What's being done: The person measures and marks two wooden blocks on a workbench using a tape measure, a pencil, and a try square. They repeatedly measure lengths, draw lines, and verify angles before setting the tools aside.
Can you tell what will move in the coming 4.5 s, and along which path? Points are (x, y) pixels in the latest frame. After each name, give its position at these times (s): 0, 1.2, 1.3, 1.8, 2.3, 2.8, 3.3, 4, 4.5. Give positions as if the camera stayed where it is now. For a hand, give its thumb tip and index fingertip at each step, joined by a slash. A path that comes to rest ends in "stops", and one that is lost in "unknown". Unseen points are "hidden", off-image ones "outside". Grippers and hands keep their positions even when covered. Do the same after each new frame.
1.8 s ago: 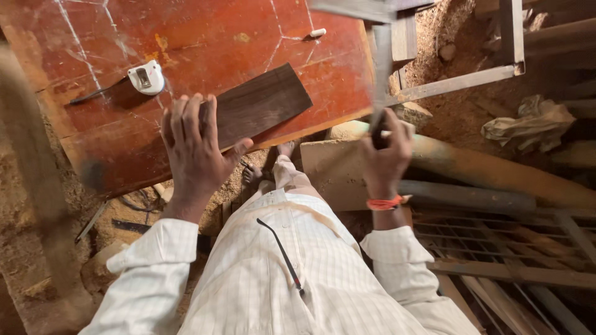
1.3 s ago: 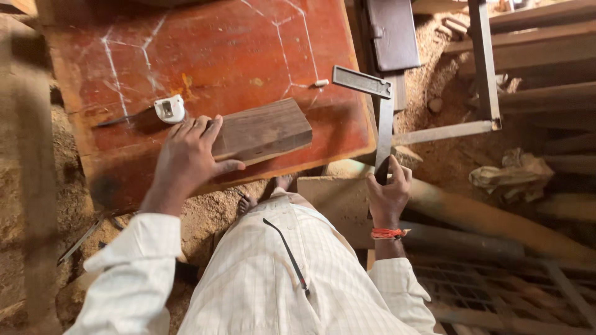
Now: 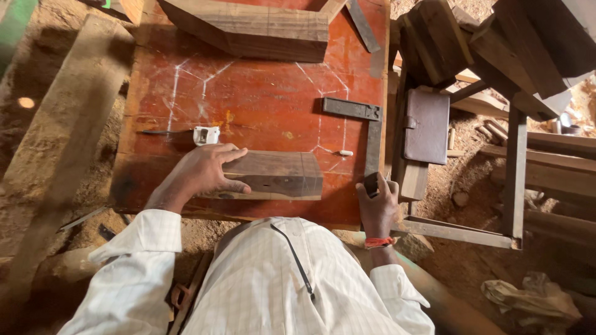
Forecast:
short rectangular wooden block: (264, 175) (262, 168) (273, 170) (266, 165) stops
pencil: hidden hidden hidden (320, 146) (322, 149) (341, 173) stops
left hand: (247, 198)/(242, 150) (214, 165)/(187, 143) (224, 179)/(198, 152) (216, 196)/(188, 154) (218, 178)/(194, 146) (205, 201)/(191, 178) (207, 284)/(205, 276) (205, 253)/(202, 252) (231, 263)/(227, 262)

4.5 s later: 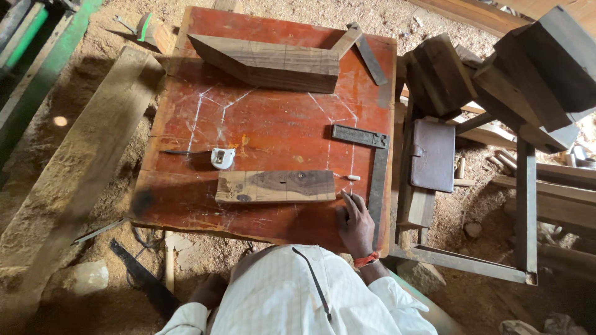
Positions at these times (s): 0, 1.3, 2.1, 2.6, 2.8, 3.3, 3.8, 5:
left hand: (234, 285)/(230, 283) (225, 280)/(224, 276) (233, 273)/(231, 274) unknown

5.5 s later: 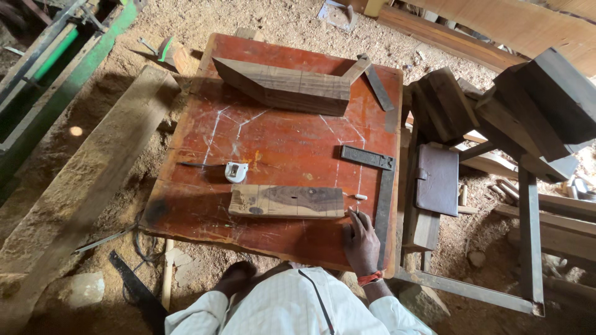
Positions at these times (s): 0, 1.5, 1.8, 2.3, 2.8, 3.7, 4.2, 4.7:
long wooden block with angled end: (284, 87) (284, 87) (284, 87) (284, 87) (284, 87) (284, 87) (279, 87) (254, 89)

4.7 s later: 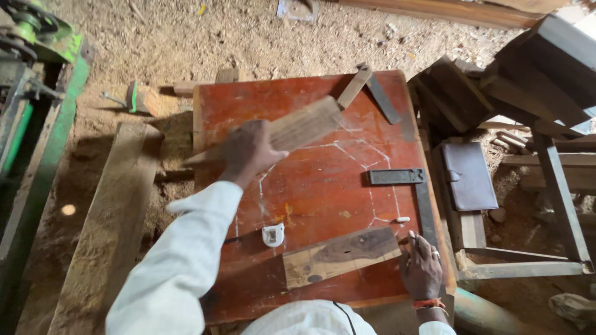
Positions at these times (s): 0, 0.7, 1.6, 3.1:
long wooden block with angled end: (270, 136) (215, 307) outside (233, 332)
white tape measure: (273, 234) (273, 234) (273, 234) (242, 240)
pencil: (414, 240) (428, 222) (299, 211) hidden
left hand: (286, 155)/(268, 128) (227, 329)/(184, 319) outside/(218, 325) (246, 243)/(233, 217)
right hand: (405, 253)/(412, 234) (424, 232)/(420, 219) (300, 240)/(294, 225) (251, 232)/(253, 231)

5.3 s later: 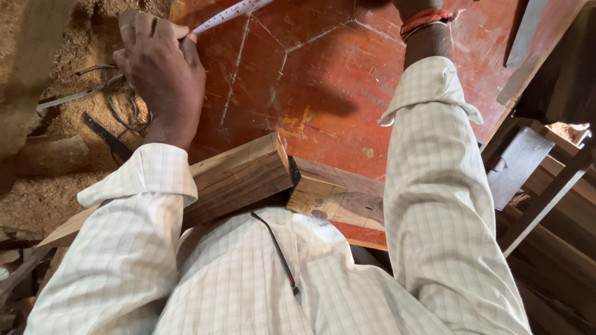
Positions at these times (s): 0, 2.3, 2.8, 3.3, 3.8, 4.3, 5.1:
white tape measure: (184, 42) (198, 35) (197, 34) (197, 34) (196, 33) stops
left hand: (189, 40)/(173, 35) (198, 35)/(190, 32) (198, 44)/(188, 33) (196, 41)/(189, 39) (197, 37)/(188, 33) (198, 38)/(189, 35) (203, 33)/(192, 35)

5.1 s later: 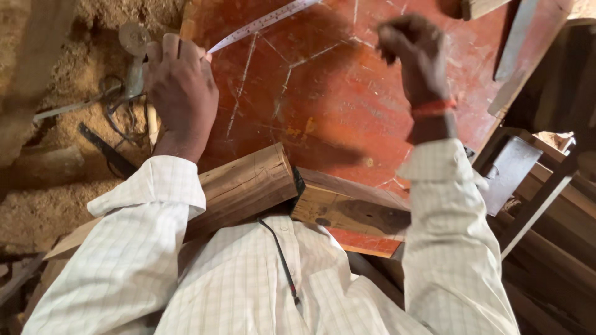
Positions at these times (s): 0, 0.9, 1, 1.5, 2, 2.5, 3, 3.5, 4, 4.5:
short rectangular wooden block: (354, 205) (374, 206) (375, 204) (365, 204) (369, 198) (376, 192) stops
white tape measure: (199, 58) (243, 118) (243, 125) (258, 185) (329, 293) (363, 324) (314, 260) (293, 250) (348, 244) (381, 257)
pencil: hidden (443, 213) (446, 213) (446, 226) (452, 248) hidden hidden hidden hidden hidden
left hand: (205, 61)/(195, 64) (255, 90)/(265, 103) (258, 99)/(270, 110) (276, 160)/(272, 133) (355, 284)/(351, 245) outside/(366, 278) (335, 287)/(336, 244) (305, 271)/(300, 258) (357, 266)/(362, 227) (417, 287)/(418, 252)
right hand: (389, 34)/(383, 34) (436, 222)/(444, 208) (435, 221)/(443, 206) (429, 225)/(441, 218) (443, 249)/(448, 241) (358, 322)/(356, 300) (365, 249)/(368, 247) (374, 255)/(373, 244) (368, 264)/(369, 240) (387, 257)/(385, 242)

